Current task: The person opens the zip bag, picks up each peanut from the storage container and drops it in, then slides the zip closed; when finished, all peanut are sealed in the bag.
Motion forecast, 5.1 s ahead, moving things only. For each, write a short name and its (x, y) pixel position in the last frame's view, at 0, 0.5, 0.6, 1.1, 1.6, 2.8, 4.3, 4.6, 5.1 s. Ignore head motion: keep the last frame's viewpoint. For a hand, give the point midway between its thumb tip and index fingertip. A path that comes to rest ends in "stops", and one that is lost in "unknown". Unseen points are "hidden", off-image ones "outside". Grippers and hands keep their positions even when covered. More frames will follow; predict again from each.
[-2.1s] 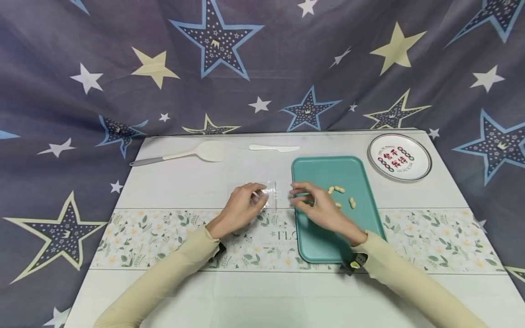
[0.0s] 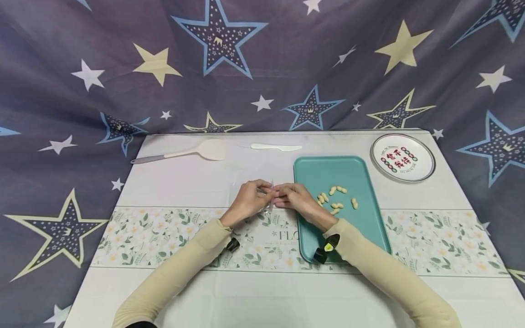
right hand: (272, 189) (271, 189) (271, 190) (271, 190) (270, 192) (274, 189) (310, 183) (324, 192) (330, 202)

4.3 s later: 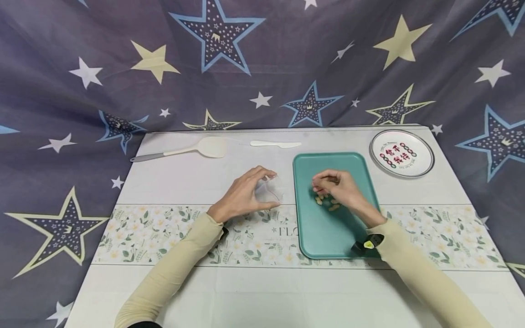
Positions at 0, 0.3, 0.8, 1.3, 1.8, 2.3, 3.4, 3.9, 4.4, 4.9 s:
peanut in shell: (336, 201) (336, 201) (335, 200) (333, 199) (330, 193) (314, 189) (283, 189) hidden hidden hidden
right hand: (309, 180) (323, 189) (329, 198) (327, 199) (324, 194) (307, 190) (278, 190) (300, 187) (319, 203) (323, 211)

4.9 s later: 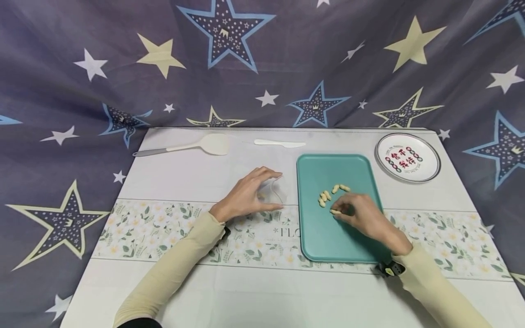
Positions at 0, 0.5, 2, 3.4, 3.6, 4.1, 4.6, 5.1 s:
peanut in shell: (336, 212) (332, 207) (285, 188) hidden hidden hidden hidden hidden
peanut in shell: (358, 202) (358, 202) (358, 202) hidden (356, 201) (355, 203) (340, 195) (316, 191)
right hand: (327, 213) (325, 208) (279, 189) (347, 194) (350, 200) (347, 202) (333, 193) (309, 192)

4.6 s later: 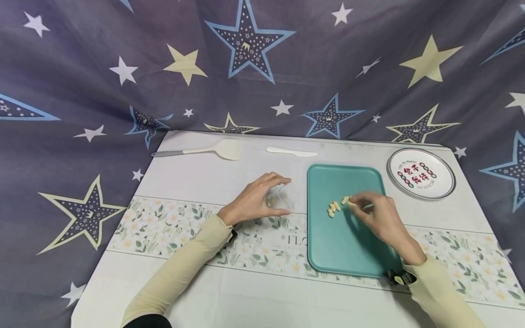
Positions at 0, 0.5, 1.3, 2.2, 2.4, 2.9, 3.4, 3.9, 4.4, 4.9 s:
peanut in shell: (351, 204) (326, 199) (297, 200) hidden hidden hidden hidden hidden hidden hidden
peanut in shell: (355, 199) (355, 199) (355, 199) hidden hidden hidden (355, 199) (354, 198) (349, 194) (330, 192)
right hand: (343, 202) (320, 200) (289, 201) (309, 197) (318, 197) (338, 198) (347, 198) (347, 198) (341, 193) (323, 191)

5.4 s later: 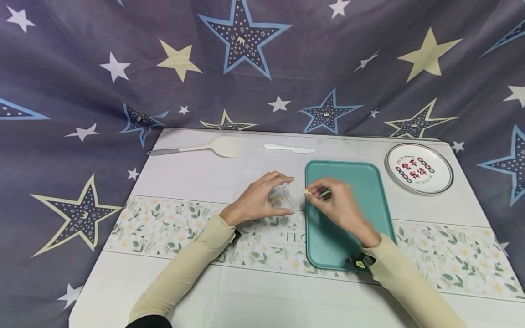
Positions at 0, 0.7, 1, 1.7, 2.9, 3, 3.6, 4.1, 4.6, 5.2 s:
peanut in shell: (308, 192) (293, 198) hidden hidden hidden hidden hidden hidden hidden hidden
peanut in shell: (344, 196) (344, 196) (344, 196) hidden (343, 198) (343, 198) (339, 194) (332, 190) (314, 190) (297, 194)
right hand: (300, 192) (288, 198) (293, 197) (320, 203) (334, 199) (334, 199) (332, 195) (323, 190) (306, 190) (290, 194)

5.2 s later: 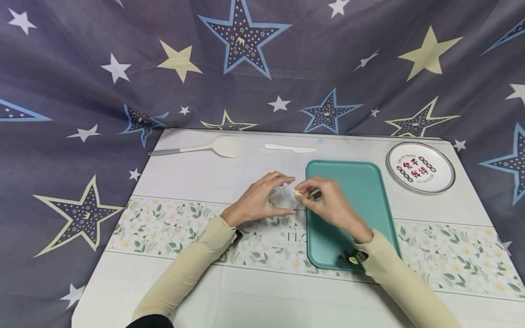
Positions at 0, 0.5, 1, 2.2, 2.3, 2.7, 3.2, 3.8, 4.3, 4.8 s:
peanut in shell: (336, 202) (336, 202) (336, 202) (336, 202) (336, 202) (335, 199) (336, 199) (335, 195) (328, 191) (310, 191)
right hand: (291, 194) (287, 197) (296, 194) (330, 195) (330, 196) (329, 198) (331, 198) (329, 196) (321, 192) (305, 191)

